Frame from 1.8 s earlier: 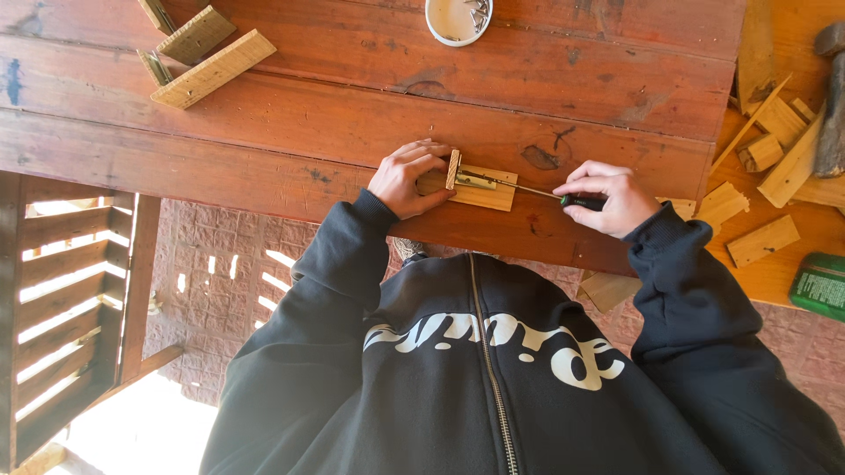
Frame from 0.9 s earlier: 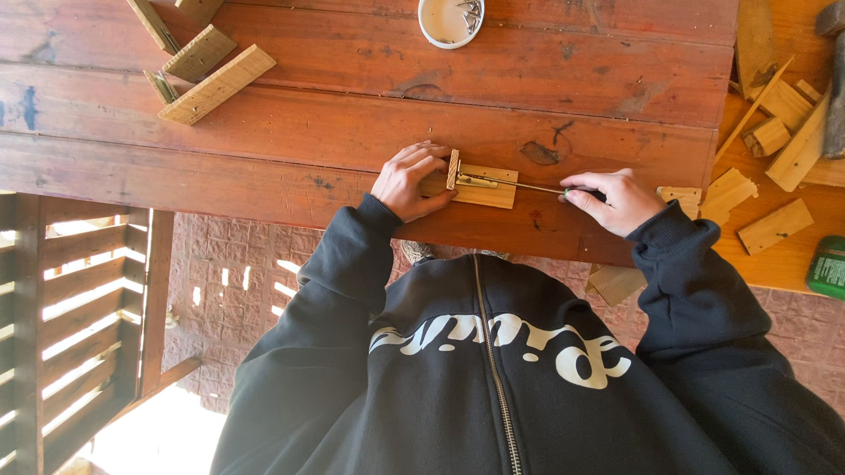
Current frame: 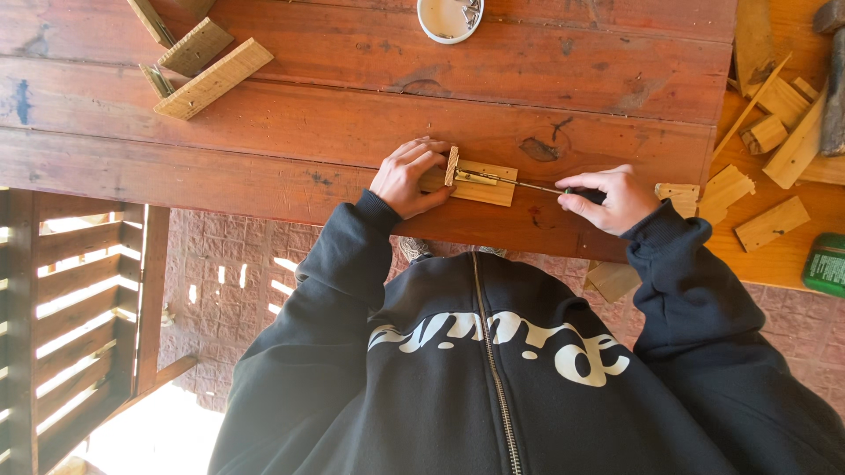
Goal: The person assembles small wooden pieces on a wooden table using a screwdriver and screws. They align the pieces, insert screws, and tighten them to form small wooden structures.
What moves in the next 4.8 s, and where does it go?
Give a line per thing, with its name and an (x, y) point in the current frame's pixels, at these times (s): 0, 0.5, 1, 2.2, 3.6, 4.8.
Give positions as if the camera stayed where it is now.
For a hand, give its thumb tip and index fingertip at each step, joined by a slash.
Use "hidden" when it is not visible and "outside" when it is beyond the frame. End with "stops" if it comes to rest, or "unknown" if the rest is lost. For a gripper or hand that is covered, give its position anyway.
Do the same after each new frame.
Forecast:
screwdriver with black and green handle: (541, 189) (543, 186) (542, 187) (541, 184) (618, 151) (622, 150)
right hand: (562, 200)/(560, 183) (566, 197)/(563, 184) (560, 199)/(562, 183) (561, 198)/(563, 182) (603, 181)/(620, 175) (472, 172)/(473, 169)

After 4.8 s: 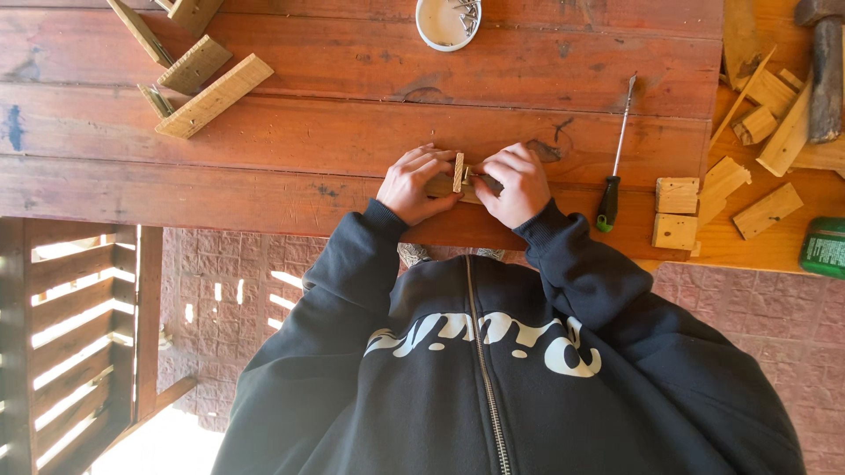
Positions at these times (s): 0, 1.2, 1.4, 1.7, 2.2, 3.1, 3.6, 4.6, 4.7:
small square wooden block: (458, 173) (422, 143) (426, 145) (421, 141) (427, 158) (587, 236) (681, 233) stops
small metal screw: (471, 170) (478, 92) (456, 45) (453, 27) hidden hidden hidden hidden hidden
left hand: (461, 196)/(450, 176) (437, 157)/(416, 141) (440, 154)/(421, 138) (439, 149)/(419, 135) (441, 178)/(415, 138) (602, 270)/(621, 203) (650, 244)/(657, 221) (576, 246)/(576, 241) (549, 245)/(548, 241)
right hand: (475, 177)/(477, 174) (490, 94)/(487, 91) (466, 47)/(463, 43) (463, 27)/(460, 22) (458, 121)/(459, 109) (603, 271)/(626, 251) (694, 257)/(727, 251) (641, 229)/(651, 227) (618, 220)/(627, 217)

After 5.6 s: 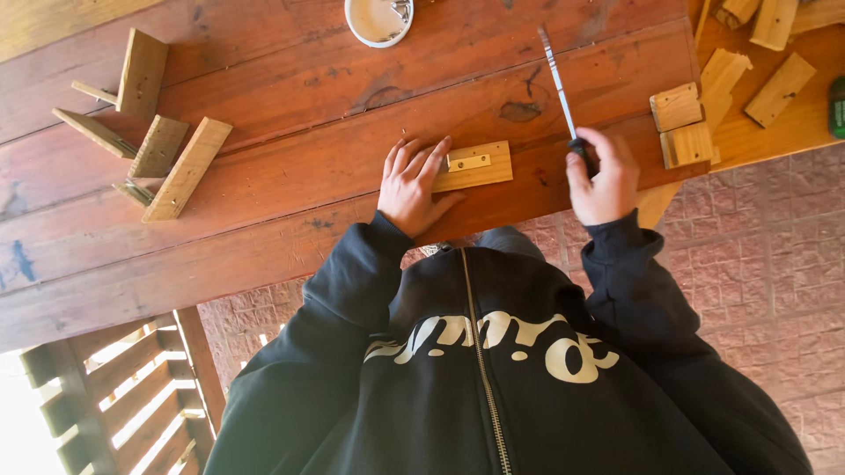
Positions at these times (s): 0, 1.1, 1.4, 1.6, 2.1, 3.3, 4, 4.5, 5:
screwdriver with black and green handle: (566, 112) (511, 85) (516, 82) (522, 77) (526, 75) (500, 180) stops
wooden plank with metal bracket: (465, 166) (476, 167) (475, 168) (474, 166) (478, 162) (430, 132) stops
left hand: (464, 199)/(447, 139) (472, 192)/(457, 147) (473, 193)/(449, 141) (468, 186)/(446, 139) (472, 178)/(464, 157) (424, 156)/(418, 141) (424, 156)/(420, 144) stops
right hand: (575, 154)/(581, 129) (495, 148)/(519, 119) (499, 154)/(521, 123) (500, 153)/(523, 124) (504, 150)/(529, 116) (527, 207)/(523, 191) (527, 206)/(520, 196) (534, 202)/(519, 188) (528, 198)/(529, 185)

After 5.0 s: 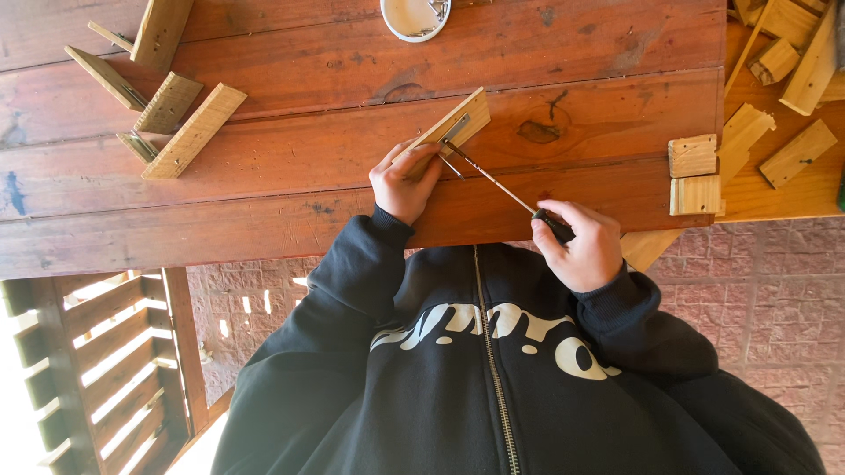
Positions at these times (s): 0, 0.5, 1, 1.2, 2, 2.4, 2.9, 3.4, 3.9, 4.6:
screwdriver with black and green handle: (515, 198) (513, 200) (514, 198) (518, 195) (529, 197) (528, 198) (526, 192) (525, 186) (528, 184) (533, 186)
wooden plank with metal bracket: (446, 133) (447, 132) (446, 133) (445, 134) (455, 133) (457, 133) (455, 119) (454, 111) (460, 110) (463, 114)
left hand: (438, 156)/(441, 146) (438, 155)/(441, 146) (437, 156)/(440, 146) (437, 157)/(440, 147) (447, 168)/(448, 165) (449, 167)/(434, 123) (459, 162)/(446, 114) (451, 144)/(438, 104) (445, 143)/(452, 105) (449, 148)/(456, 110)
right hand: (533, 218)/(537, 205) (538, 225)/(538, 211) (540, 223)/(544, 205) (542, 221)/(548, 202) (560, 224)/(554, 203) (556, 226)/(552, 204) (549, 216)/(550, 196) (543, 209)/(544, 189) (551, 208)/(548, 188) (561, 209)/(554, 187)

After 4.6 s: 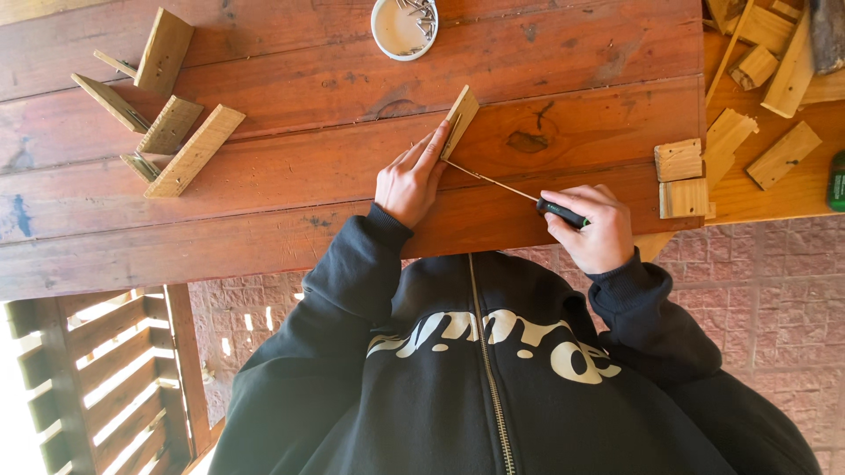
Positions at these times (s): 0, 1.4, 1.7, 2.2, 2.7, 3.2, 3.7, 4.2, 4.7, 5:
right hand: (552, 216)/(543, 195) (547, 207)/(552, 187) (550, 200)/(556, 184) (544, 201)/(560, 188) (545, 201)/(569, 188) (542, 208)/(569, 194) (541, 209)/(566, 194) (536, 210)/(571, 197) (537, 212)/(568, 196) (546, 202)/(559, 199)

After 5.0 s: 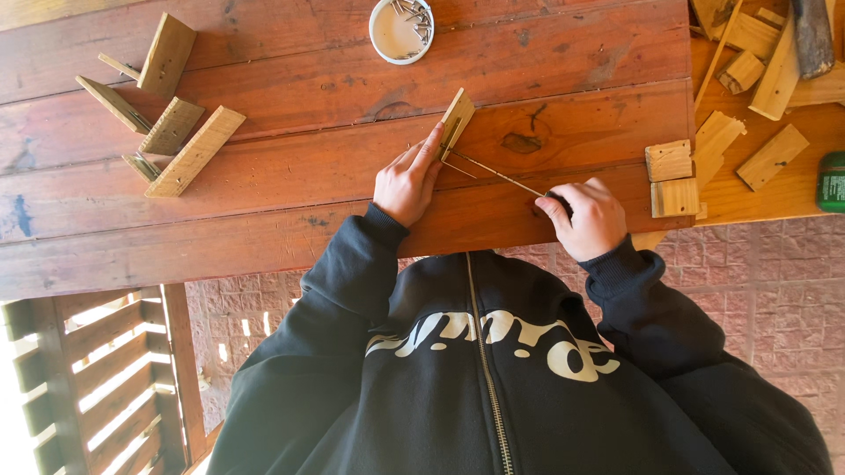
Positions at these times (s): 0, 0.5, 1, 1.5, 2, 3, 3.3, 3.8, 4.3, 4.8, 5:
screwdriver with black and green handle: (523, 186) (527, 183) (527, 185) (528, 182) (527, 183) (525, 186) (527, 183) (530, 183) (603, 145) (609, 138) (609, 132)
wooden plank with metal bracket: (450, 128) (449, 128) (450, 130) (448, 128) (449, 128) (448, 128) (450, 128) (451, 129) (461, 128) stops
left hand: (437, 162)/(441, 127) (435, 163)/(437, 127) (436, 163)/(439, 128) (435, 164)/(437, 128) (435, 164)/(438, 129) (435, 163)/(438, 128) (436, 163)/(439, 128) (437, 163)/(440, 127) (447, 160)/(452, 125) stops
right hand: (540, 201)/(553, 199) (543, 199)/(549, 183) (548, 201)/(552, 186) (550, 201)/(552, 181) (546, 199)/(552, 184) (539, 205)/(551, 180) (546, 198)/(554, 182) (551, 200)/(554, 188) (602, 180)/(615, 169) (605, 175)/(622, 163) (576, 164)/(589, 152)

